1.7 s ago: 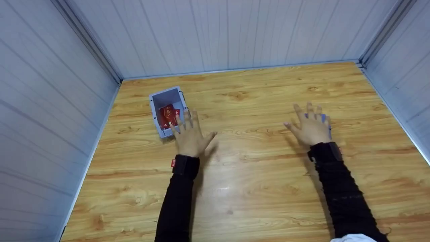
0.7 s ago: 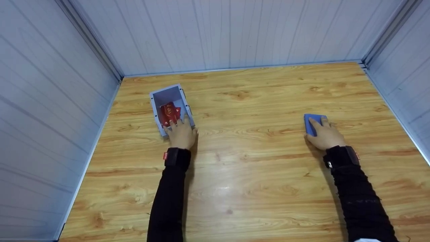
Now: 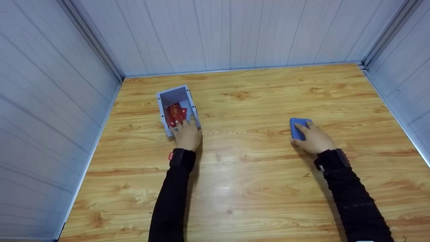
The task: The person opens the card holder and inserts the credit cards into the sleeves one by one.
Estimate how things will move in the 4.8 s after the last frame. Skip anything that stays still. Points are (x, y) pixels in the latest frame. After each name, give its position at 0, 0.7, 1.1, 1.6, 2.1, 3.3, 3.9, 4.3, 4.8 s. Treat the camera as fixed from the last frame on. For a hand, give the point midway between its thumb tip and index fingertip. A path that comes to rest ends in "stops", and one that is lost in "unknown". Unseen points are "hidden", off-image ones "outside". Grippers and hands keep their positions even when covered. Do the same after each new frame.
grey plastic storage bin: (179, 110) (188, 110) (194, 110) (204, 109) (211, 108) (223, 106) (229, 107) (232, 107) (234, 107)
blue card holder: (301, 130) (286, 136) (278, 140) (269, 145) (263, 149) (257, 154) (254, 157) stops
left hand: (195, 121) (204, 122) (210, 121) (216, 122) (224, 122) (237, 121) (244, 121) (249, 120) (251, 119)
right hand: (291, 130) (277, 136) (269, 141) (260, 147) (255, 151) (250, 156) (246, 161) stops

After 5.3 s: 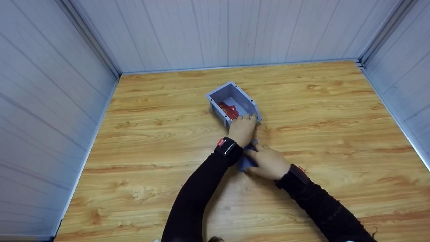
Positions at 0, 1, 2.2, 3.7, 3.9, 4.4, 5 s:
left hand: (252, 118) (242, 154) (242, 155) (255, 157) (259, 154) (261, 151) (252, 146)
right hand: (242, 158) (251, 154) (253, 152) (271, 150) stops

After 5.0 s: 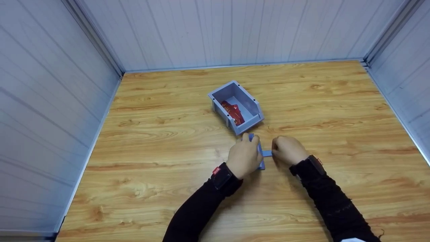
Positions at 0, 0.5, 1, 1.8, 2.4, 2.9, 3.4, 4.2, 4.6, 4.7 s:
blue card holder: (253, 153) (246, 155) (241, 155) stops
left hand: (254, 145) (228, 144) (219, 146) (223, 151) stops
right hand: (273, 149) (273, 150) (273, 150) (270, 149) (251, 117) (236, 105) (232, 112) stops

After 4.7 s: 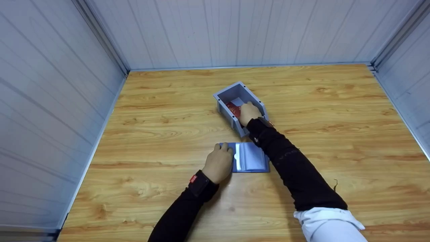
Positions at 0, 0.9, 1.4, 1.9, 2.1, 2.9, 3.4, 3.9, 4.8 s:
red VIP credit card: hidden (239, 111) (243, 108) (251, 112) (249, 123) (242, 145) (242, 145) (243, 144) (230, 144)
left hand: (228, 154) (228, 154) (228, 154) (228, 154) (228, 154) (227, 153) (229, 149) (234, 144) (222, 143)
right hand: (240, 114) (242, 111) (248, 108) (257, 116) (256, 127) (248, 148) (248, 148) (248, 148) (252, 149)

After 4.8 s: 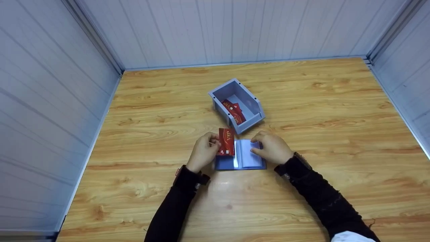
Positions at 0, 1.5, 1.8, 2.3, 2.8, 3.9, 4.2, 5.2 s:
red VIP credit card: (226, 142) (235, 153) (234, 152) (241, 153) (245, 153) (250, 154) stops
left hand: (218, 141) (227, 147) (226, 147) (232, 146) (235, 147) (239, 147) (238, 145) (231, 155)

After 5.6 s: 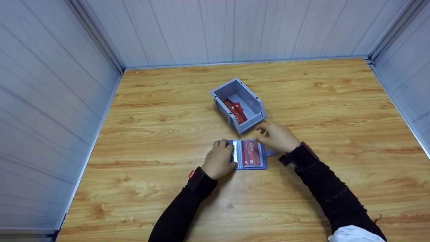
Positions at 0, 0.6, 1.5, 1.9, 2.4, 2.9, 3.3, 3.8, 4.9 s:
red VIP credit card: (236, 113) (236, 113) (236, 113) (235, 110) (236, 110) (239, 108) (244, 105) (249, 128) (259, 139)
right hand: (253, 134) (245, 106) (236, 112) (237, 112) (239, 110) (242, 105) (247, 104) (252, 128) (263, 139)

